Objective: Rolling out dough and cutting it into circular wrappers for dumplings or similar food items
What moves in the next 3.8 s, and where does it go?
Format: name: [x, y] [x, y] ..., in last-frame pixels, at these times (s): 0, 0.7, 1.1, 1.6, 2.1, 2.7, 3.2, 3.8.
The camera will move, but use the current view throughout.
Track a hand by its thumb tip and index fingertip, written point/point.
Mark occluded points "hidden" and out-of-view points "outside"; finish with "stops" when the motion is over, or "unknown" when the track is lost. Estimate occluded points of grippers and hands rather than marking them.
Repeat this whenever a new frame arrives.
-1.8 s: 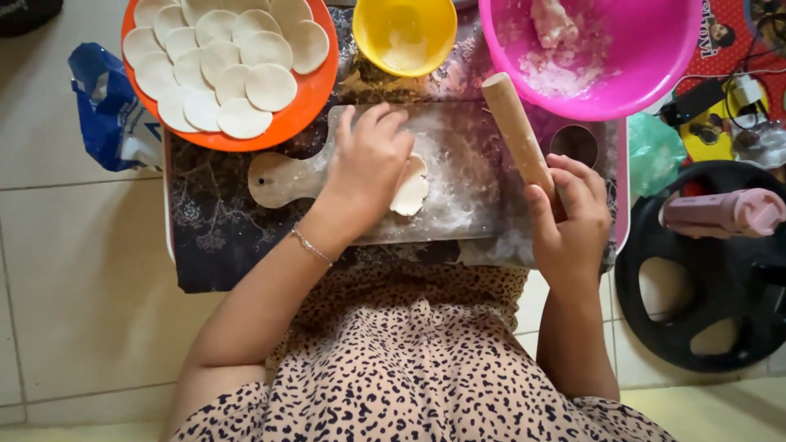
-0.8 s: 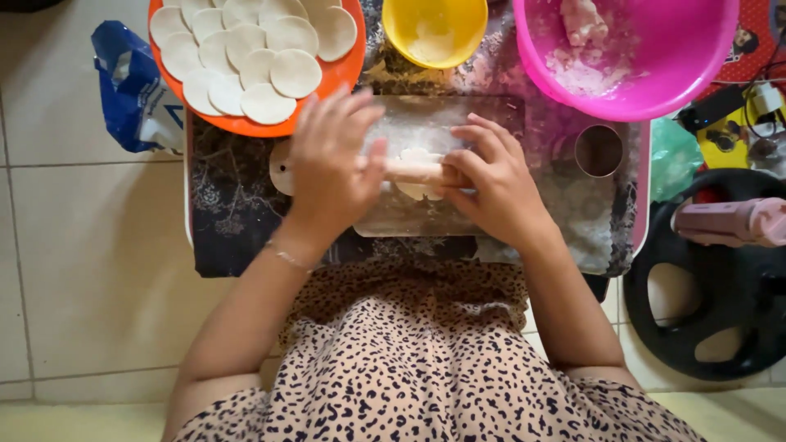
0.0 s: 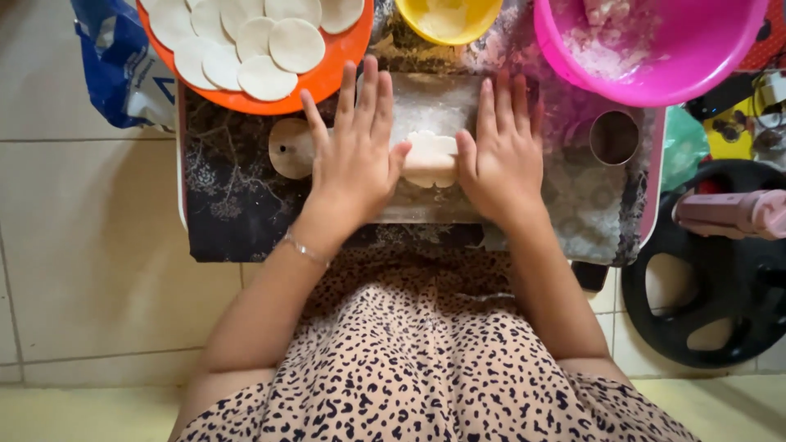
wooden rolling pin: [431, 161] [430, 163] [428, 184] [430, 140] [431, 149] [429, 143] [429, 132] [425, 177]
left hand: [407, 136]/[382, 70] [406, 141]/[376, 76] [407, 177]/[381, 116] [414, 92]/[367, 22] [413, 106]/[368, 40] [412, 97]/[362, 31] [411, 79]/[365, 13] [404, 152]/[368, 88]
right hand: [463, 130]/[490, 83] [460, 131]/[488, 81] [459, 165]/[489, 113] [460, 85]/[495, 37] [457, 99]/[494, 50] [455, 93]/[494, 48] [461, 76]/[497, 33] [453, 145]/[490, 95]

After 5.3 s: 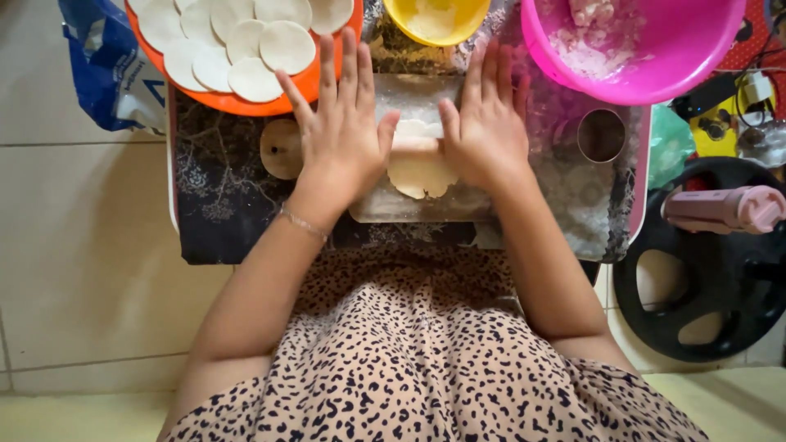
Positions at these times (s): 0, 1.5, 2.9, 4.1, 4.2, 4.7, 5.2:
wooden rolling pin: [418, 146] [421, 119] [427, 103] [521, 107] stops
left hand: [395, 107]/[358, 43] [395, 53]/outside outside [408, 131]/[407, 103] [409, 130]/[401, 116] [407, 129]/[396, 124] [407, 133]/[395, 131]
right hand: [445, 99]/[483, 52] [453, 59]/[493, 15] [460, 44]/outside [465, 139]/[467, 120] [442, 142]/[449, 113] [442, 131]/[440, 97] [437, 140]/[435, 115]

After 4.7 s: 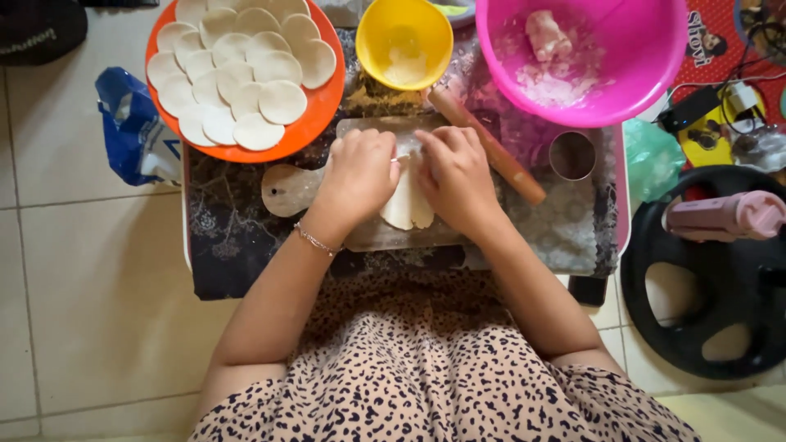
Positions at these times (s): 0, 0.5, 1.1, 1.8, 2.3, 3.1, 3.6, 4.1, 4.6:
flat piece of white dough: [408, 192] [409, 188] [408, 191] [408, 187] [408, 186] [404, 187] [406, 183] [423, 115] [427, 177]
left hand: [395, 164]/[384, 160] [393, 168]/[383, 167] [390, 185]/[380, 171] [388, 181]/[383, 165] [390, 181]/[383, 165] [393, 198]/[373, 158] [387, 191]/[373, 157] [347, 130]/[400, 137] [426, 165]/[424, 158]
right hand: [424, 163]/[418, 135] [421, 171]/[417, 150] [424, 172]/[430, 164] [432, 192]/[455, 196] [430, 192]/[451, 195] [420, 201]/[443, 213] [426, 193]/[443, 209] [428, 146]/[441, 149] [480, 168]/[494, 130]

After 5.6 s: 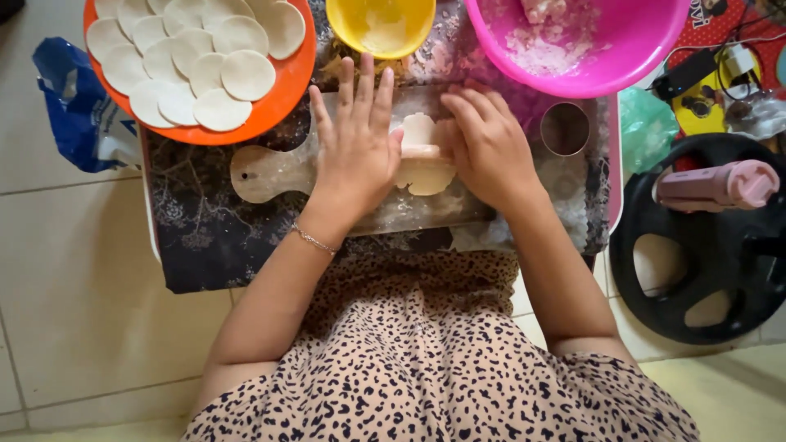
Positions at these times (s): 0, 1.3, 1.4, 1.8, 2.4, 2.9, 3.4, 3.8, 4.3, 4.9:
wooden rolling pin: [421, 152] [433, 201] [432, 196] [425, 152] [423, 167] [417, 110] [425, 118] [333, 115] [308, 134] [309, 131]
round metal ring cutter: [565, 129] [565, 129] [565, 129] [565, 129] [565, 129] [565, 129] [565, 129] [578, 130] [431, 144] [428, 134]
left hand: [399, 130]/[385, 69] [414, 235]/[393, 177] [415, 228]/[392, 170] [404, 136]/[367, 76] [412, 177]/[383, 117] [405, 57]/outside [388, 133]/[380, 113] [318, 158]/[294, 144] [304, 175]/[270, 155] [306, 172]/[270, 142]
right hand: [453, 129]/[447, 98] [455, 207]/[476, 154] [453, 217]/[479, 169] [443, 164]/[463, 107] [447, 206]/[465, 145] [430, 96]/[447, 41] [538, 149]/[574, 124] [527, 146]/[592, 102] [424, 179]/[436, 101] [395, 173]/[412, 94]

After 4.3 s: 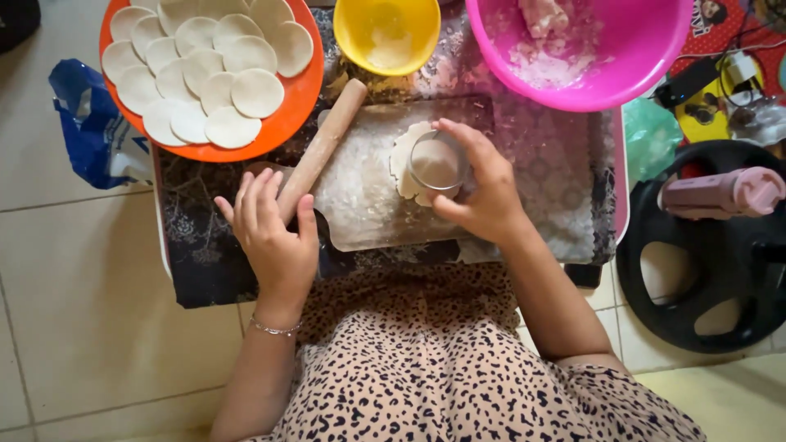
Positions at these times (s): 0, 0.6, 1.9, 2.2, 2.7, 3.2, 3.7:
flat piece of white dough: [429, 163] [429, 163] [429, 163] [429, 163] [433, 159] [443, 163] [492, 168]
round metal ring cutter: [437, 161] [434, 152] [433, 152] [442, 152] [532, 150] [552, 154] hidden
left hand: [314, 191]/[281, 172] [316, 189]/[281, 160] [292, 194]/[269, 167] [320, 196]/[303, 166] [414, 146]/[408, 124] [436, 151]/[441, 131] [430, 176]/[427, 138]
right hand: [430, 194]/[442, 120] [402, 189]/[418, 113] [408, 163]/[409, 145] [429, 139]/[426, 124] [511, 140]/[525, 122] [469, 155]/[484, 119] [514, 150]/[501, 135]

